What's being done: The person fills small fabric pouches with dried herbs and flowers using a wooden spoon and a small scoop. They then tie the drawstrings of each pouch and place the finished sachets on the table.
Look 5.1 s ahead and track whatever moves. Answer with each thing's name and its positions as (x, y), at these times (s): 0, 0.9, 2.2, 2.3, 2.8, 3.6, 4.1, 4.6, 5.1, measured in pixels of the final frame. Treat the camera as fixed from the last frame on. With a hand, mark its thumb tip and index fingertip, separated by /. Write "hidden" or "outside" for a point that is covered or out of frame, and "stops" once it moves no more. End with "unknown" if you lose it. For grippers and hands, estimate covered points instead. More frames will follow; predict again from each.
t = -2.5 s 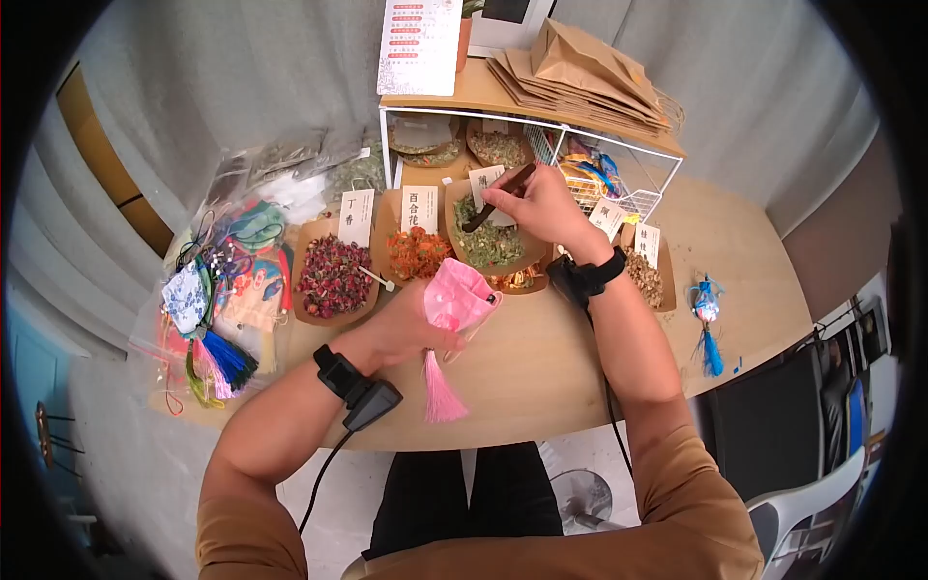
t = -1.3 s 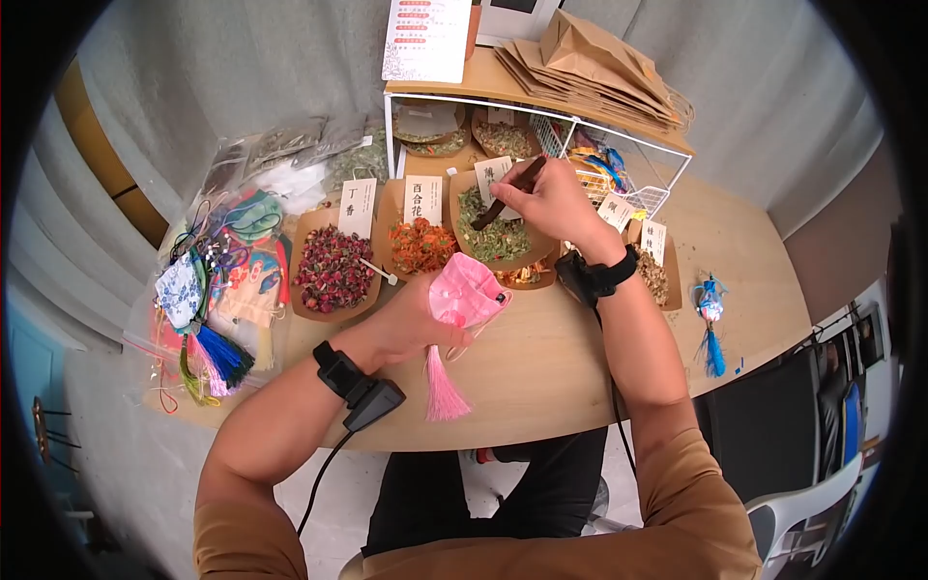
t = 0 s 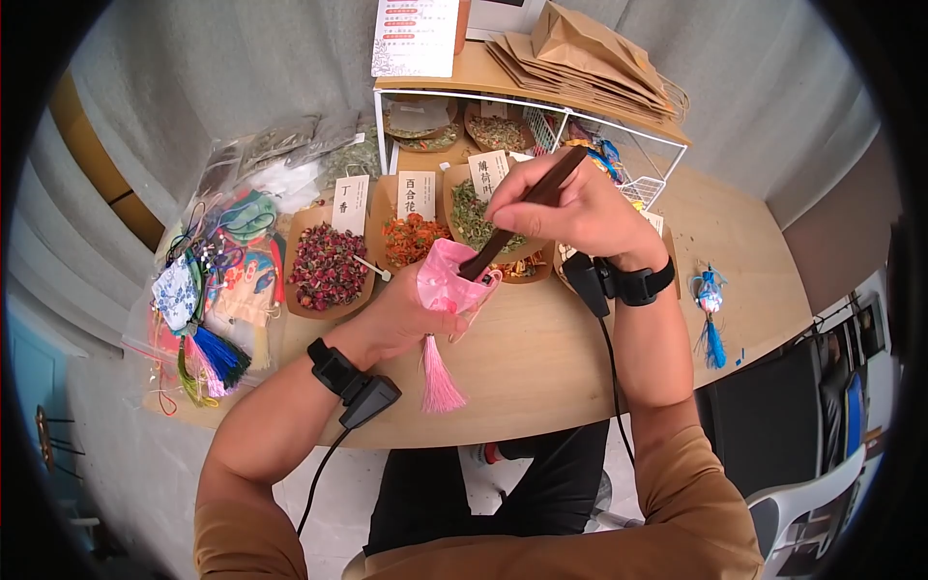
dark wooden spoon: (523, 212) (498, 177) (527, 212) (534, 186) (502, 204) (506, 195) (501, 190) (506, 200) (530, 180)
right hand: (500, 221)/(490, 211) (484, 177)/(492, 172) (511, 211)/(500, 206) (522, 184)/(515, 182) (494, 210)/(499, 203) (499, 198)/(502, 194) (487, 196)/(505, 193) (491, 203)/(487, 193) (517, 180)/(505, 166)

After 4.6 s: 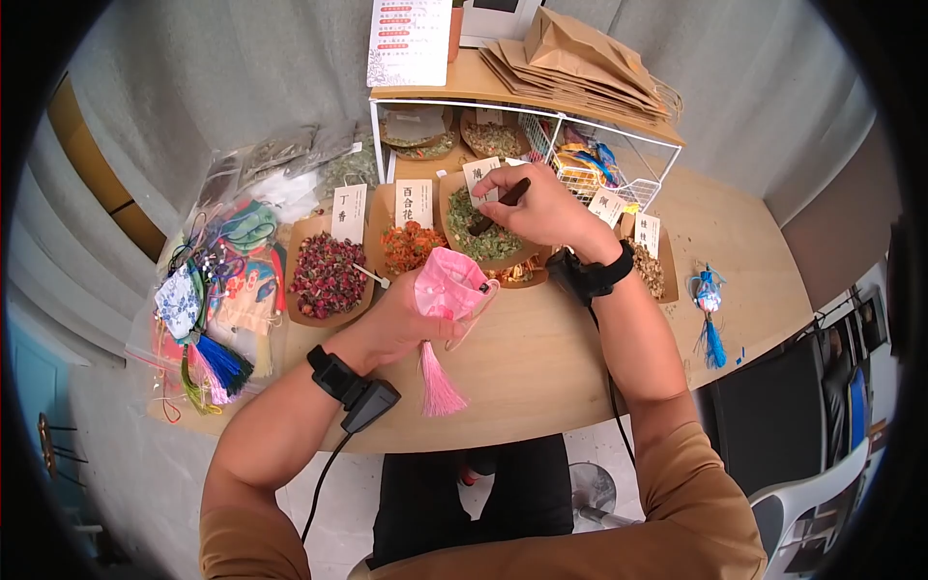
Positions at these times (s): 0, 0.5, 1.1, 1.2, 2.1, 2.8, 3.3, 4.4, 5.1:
dark wooden spoon: (500, 206) (524, 185) (527, 200) (537, 181) (501, 215) (500, 207) (510, 195) (497, 185) (496, 199)
right hand: (486, 209)/(482, 200) (511, 186)/(499, 173) (517, 201)/(517, 203) (525, 183)/(529, 185) (493, 225)/(496, 215) (488, 210)/(488, 205) (495, 199)/(486, 184) (484, 187)/(490, 183) (486, 203)/(496, 200)

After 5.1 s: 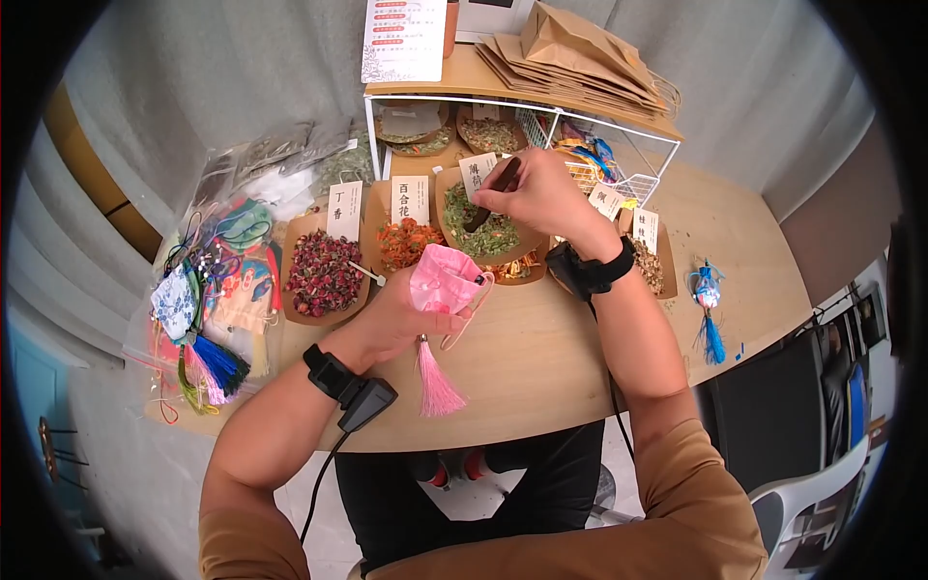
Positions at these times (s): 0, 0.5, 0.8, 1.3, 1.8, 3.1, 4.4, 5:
pink fabric pouch with tassel: (444, 283) (443, 283) (443, 282) (439, 278) (441, 280) (445, 283) (457, 308) (449, 362)
dark wooden spoon: (493, 194) (496, 196) (503, 190) (524, 214) (517, 198) (617, 133) (650, 270) (651, 268)
left hand: (464, 325)/(469, 282) (464, 324)/(469, 282) (465, 323)/(468, 282) (463, 320)/(467, 273) (462, 323)/(465, 274) (461, 325)/(465, 275) (462, 351)/(483, 305) (434, 419)/(474, 375)
right hand: (483, 198)/(492, 195) (481, 198)/(473, 183) (490, 191)/(478, 173) (503, 228)/(482, 207) (509, 202)/(508, 200) (601, 102)/(599, 119) (639, 308)/(650, 272) (575, 298)/(577, 263)

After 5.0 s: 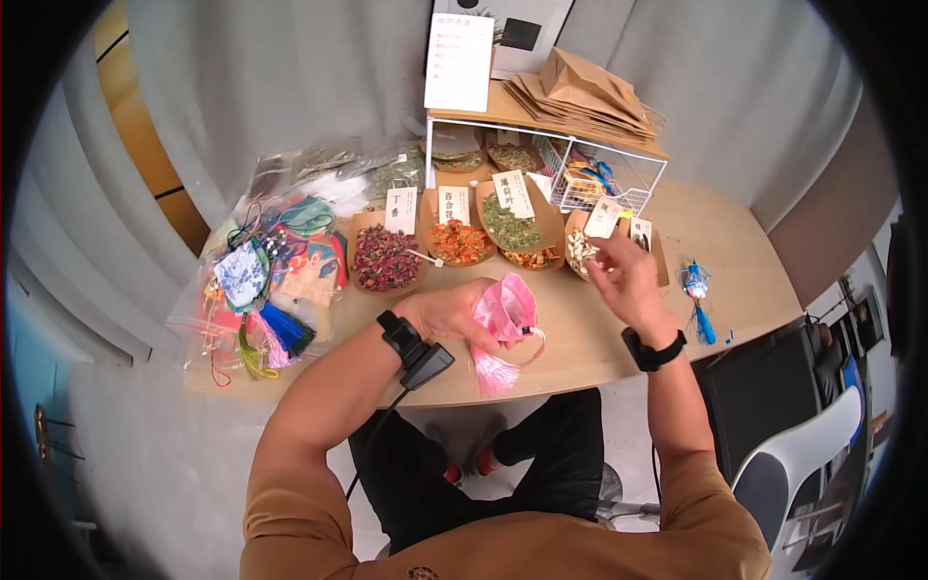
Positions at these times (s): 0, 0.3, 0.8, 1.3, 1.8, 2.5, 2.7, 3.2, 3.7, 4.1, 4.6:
pink fabric pouch with tassel: (506, 310) (498, 326) (494, 331) (494, 332) (498, 317) (487, 258) stops
small white scoop: (425, 257) (425, 257) (418, 255) (416, 240) (456, 204) (559, 214) (553, 222) (533, 228) (527, 226) (532, 219) (541, 214)
left hand: (496, 353)/(523, 323) (481, 371)/(520, 340) (475, 372)/(517, 339) (474, 371)/(516, 338) (485, 357)/(517, 329) (502, 287)/(503, 256) (509, 281)/(509, 256) (510, 288)/(510, 261) (509, 290)/(509, 264) (508, 288)/(508, 266) (507, 282)/(505, 256)
right hand: (591, 269)/(591, 243) (474, 273)/(457, 256) (448, 270)/(430, 260) (443, 254)/(428, 245) (496, 217)/(493, 207) (584, 207)/(583, 208) (584, 213)/(581, 215) (563, 227)/(562, 227) (558, 228)/(556, 229) (562, 221)/(560, 223) (579, 215)/(575, 215)

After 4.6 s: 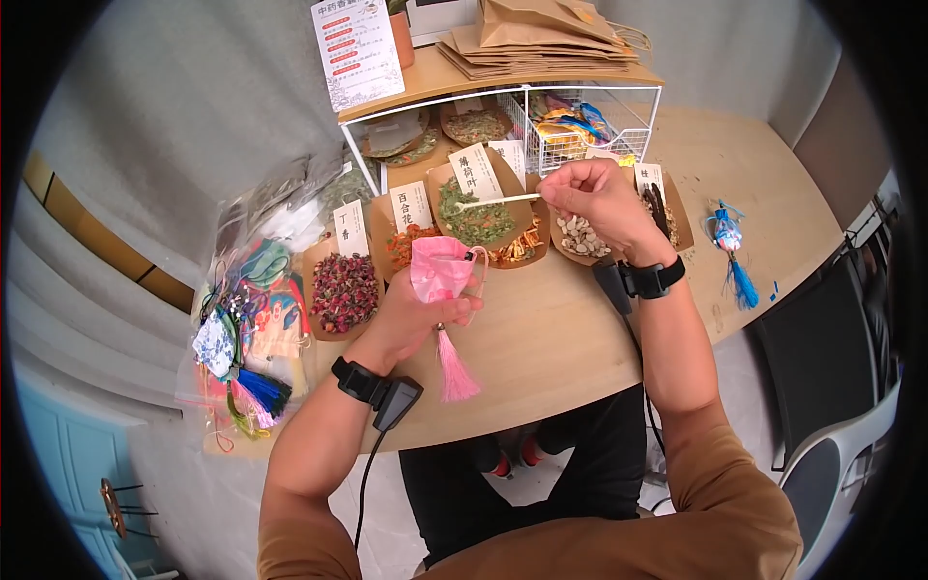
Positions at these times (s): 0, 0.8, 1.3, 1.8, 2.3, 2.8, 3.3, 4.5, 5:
small white scoop: (497, 200) (513, 185) (499, 211) (498, 215) (504, 203) (495, 211) (478, 199) (508, 222) (504, 216)
right hand: (545, 192)/(541, 193) (545, 191)/(546, 186) (536, 207)/(536, 206) (529, 207)/(535, 215) (537, 197)/(538, 205) (540, 200)/(540, 205) (537, 195)/(537, 188) (541, 211)/(545, 213) (536, 208)/(541, 212)

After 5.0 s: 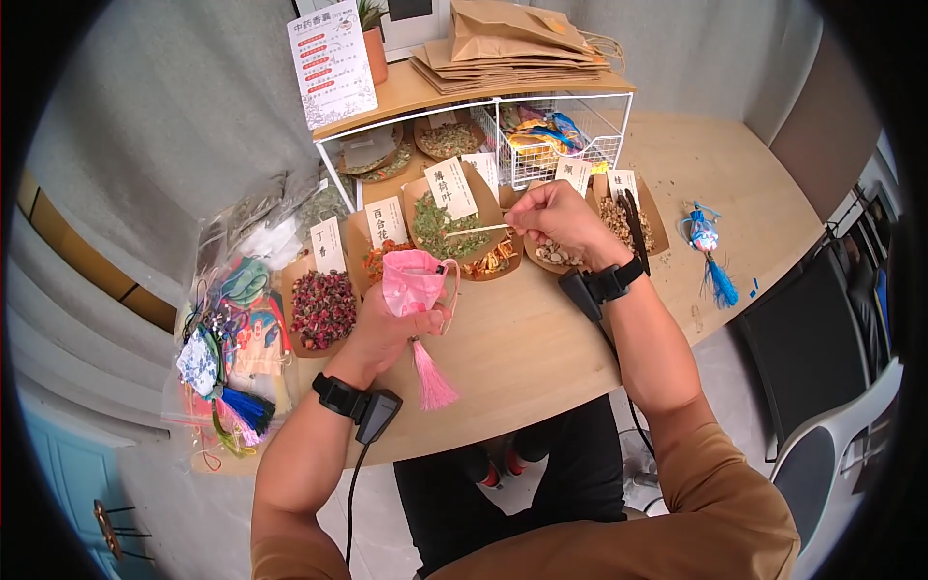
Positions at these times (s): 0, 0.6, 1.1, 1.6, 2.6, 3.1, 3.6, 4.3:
small white scoop: (477, 229) (487, 211) (457, 244) (492, 206) (464, 217) (489, 210) (472, 234) (469, 225)
right hand: (508, 220)/(513, 223) (517, 204)/(521, 207) (507, 221)/(506, 215) (527, 202)/(530, 200) (501, 218)/(504, 215) (527, 207)/(530, 206) (505, 229)/(512, 230) (499, 221)/(507, 226)

